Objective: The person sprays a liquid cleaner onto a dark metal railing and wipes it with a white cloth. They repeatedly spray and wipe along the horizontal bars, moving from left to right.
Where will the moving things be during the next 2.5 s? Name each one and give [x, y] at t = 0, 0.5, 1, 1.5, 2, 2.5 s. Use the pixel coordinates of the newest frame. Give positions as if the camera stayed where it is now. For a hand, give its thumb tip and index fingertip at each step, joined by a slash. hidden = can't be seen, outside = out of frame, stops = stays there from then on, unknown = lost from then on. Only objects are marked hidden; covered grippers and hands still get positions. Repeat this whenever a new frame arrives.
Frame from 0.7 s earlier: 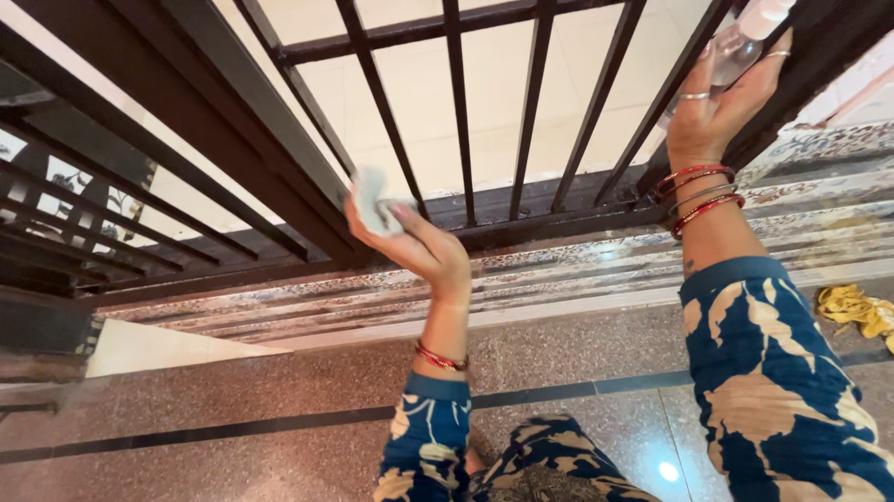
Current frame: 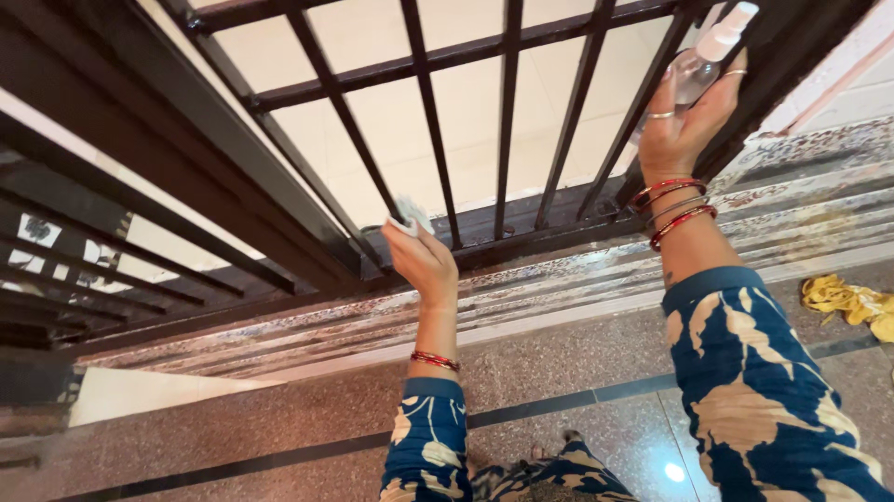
white cloth: [411, 218] [335, 266] [309, 167] [364, 247] [362, 154] [395, 219]
left hand: [415, 219]/[396, 210] [356, 271]/[319, 259] [322, 176]/[290, 155] [373, 247]/[352, 234] [375, 165]/[333, 143] [410, 216]/[396, 207]

